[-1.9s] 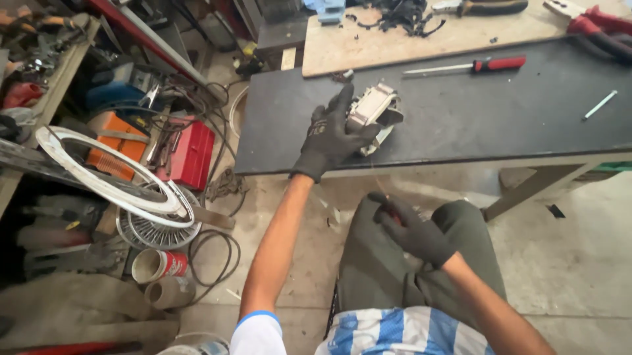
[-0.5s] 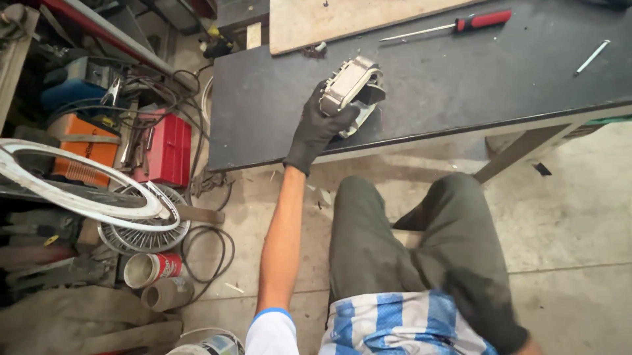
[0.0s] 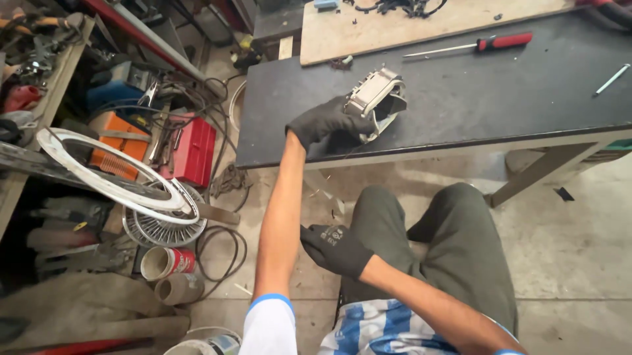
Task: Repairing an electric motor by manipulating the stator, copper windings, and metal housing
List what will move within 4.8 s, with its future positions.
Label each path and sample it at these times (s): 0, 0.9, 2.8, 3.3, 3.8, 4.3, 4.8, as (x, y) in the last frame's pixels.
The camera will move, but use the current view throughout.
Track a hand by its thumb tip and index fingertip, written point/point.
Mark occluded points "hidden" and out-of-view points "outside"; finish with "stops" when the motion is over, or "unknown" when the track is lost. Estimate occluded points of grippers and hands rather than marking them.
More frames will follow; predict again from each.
metal motor stator: (376, 103) (369, 95) (376, 98) (386, 86) (410, 75) (365, 101) (365, 101)
copper wire bundle: hidden (518, 322) hidden hidden hidden (564, 324) (484, 289)
left hand: (372, 130)/(374, 107) (371, 121)/(354, 80) (372, 110)/(365, 91) (408, 96)/(377, 45) (432, 74)/(402, 61) outside/(579, 280) (479, 317)/(476, 268)
right hand: (308, 248)/(299, 234) (504, 298)/(478, 282) unknown

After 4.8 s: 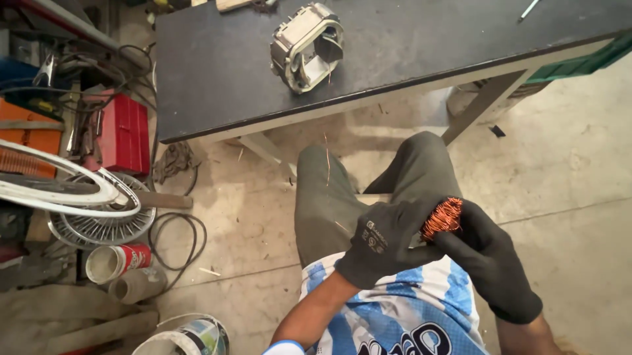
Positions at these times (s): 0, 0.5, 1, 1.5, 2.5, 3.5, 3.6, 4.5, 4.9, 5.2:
copper wire bundle: (442, 218) (436, 233) (426, 218) (417, 190) (391, 161) (376, 123) (370, 137) (364, 101) (356, 99) (383, 86)
left hand: (440, 243)/(433, 196) (410, 217)/(415, 209) (401, 216)/(408, 206) (402, 224)/(393, 215) (373, 182)/(374, 171) (317, 84)/(301, 64) (351, 101)/(344, 102) (350, 115)/(350, 99) (355, 96)/(341, 87) (368, 105)/(356, 95)
right hand: (446, 242)/(444, 204) (439, 253)/(428, 212) (433, 237)/(431, 201) (413, 201)/(426, 178) (390, 172)/(401, 140) (375, 135)/(385, 113) (371, 148)/(374, 127) (355, 105)/(351, 98) (350, 117)/(354, 85) (366, 84)/(378, 71)

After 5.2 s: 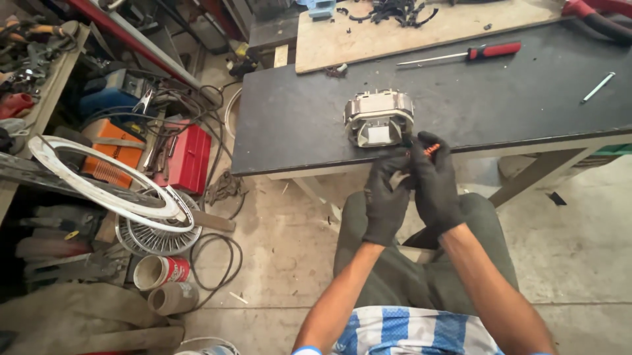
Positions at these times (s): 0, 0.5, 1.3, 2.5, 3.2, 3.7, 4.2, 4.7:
metal motor stator: (379, 118) (389, 114) (391, 125) (389, 127) (391, 127) (383, 133) stops
copper wire bundle: (430, 151) (425, 158) (416, 143) (408, 156) (473, 164) (523, 272) (467, 276) (424, 263)
left hand: (413, 168)/(403, 158) (411, 112)/(390, 81) (411, 98)/(384, 101) (413, 99)/(393, 106) (409, 95)/(387, 105) (381, 93)/(366, 87) (473, 301)/(460, 255) (425, 275)/(416, 242)
right hand: (413, 148)/(425, 136) (422, 149)/(431, 135) (404, 141)/(414, 138) (401, 137)/(398, 130) (482, 137)/(473, 129) (530, 254)/(524, 230) (470, 269)/(488, 244) (430, 303)/(439, 254)

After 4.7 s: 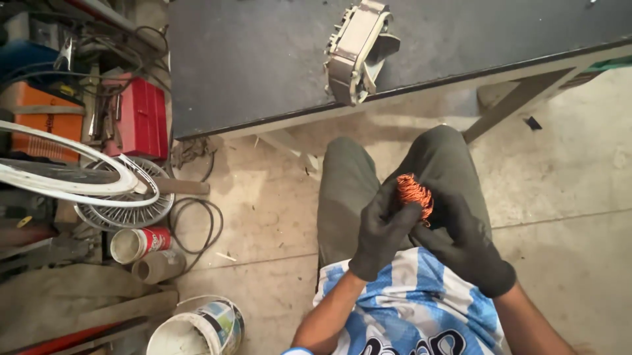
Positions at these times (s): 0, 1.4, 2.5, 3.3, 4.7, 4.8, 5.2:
copper wire bundle: (415, 197) (447, 229) (441, 211) (451, 225) (455, 230) (452, 239) (459, 212)
left hand: (417, 209)/(405, 177) (432, 250)/(428, 222) (436, 227)/(430, 251) (413, 225)/(420, 227) (397, 177)/(400, 179) (389, 169)/(396, 173) (403, 216)/(412, 198)
right hand: (422, 235)/(430, 186) (446, 235)/(434, 209) (437, 238)/(438, 196) (453, 222)/(445, 212) (463, 231)/(446, 211) (464, 238)/(445, 219) (467, 216)/(463, 194)

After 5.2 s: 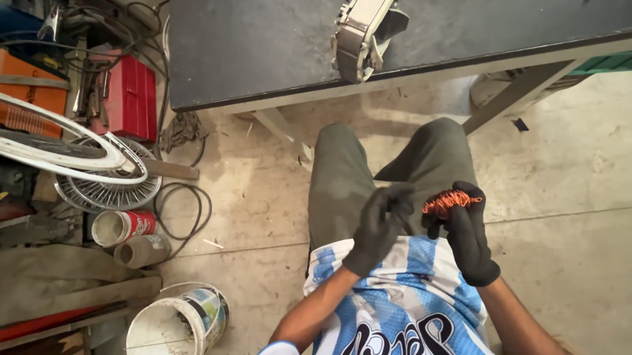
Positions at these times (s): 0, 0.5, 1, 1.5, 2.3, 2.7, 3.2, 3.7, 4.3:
copper wire bundle: (450, 202) (420, 204) (415, 201) (409, 201) (384, 218) (389, 225) (396, 202) (400, 198) (400, 206)
left hand: (395, 205)/(405, 187) (399, 204)/(403, 192) (412, 207)/(410, 185) (400, 198)/(408, 182) (386, 196)/(391, 186) (377, 194)/(408, 182) (368, 179)/(375, 171) (375, 189)/(374, 167) (384, 184)/(392, 164)
right hand: (458, 206)/(454, 185) (422, 219)/(433, 189) (421, 214)/(426, 202) (423, 214)/(426, 202) (433, 192)/(426, 193) (412, 204)/(407, 200) (392, 228)/(391, 197) (412, 225)/(407, 225) (426, 213)/(435, 238)

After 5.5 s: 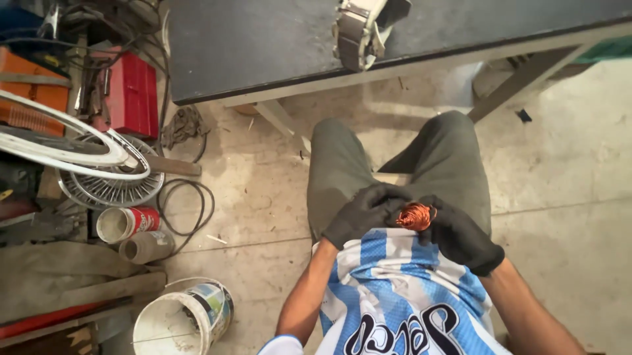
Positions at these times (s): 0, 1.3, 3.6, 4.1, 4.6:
copper wire bundle: (415, 216) (432, 207) outside outside outside
left hand: (400, 205)/(408, 192) (408, 211)/(410, 206) unknown
right hand: (426, 215)/(418, 210) (428, 215)/(439, 198) outside outside outside

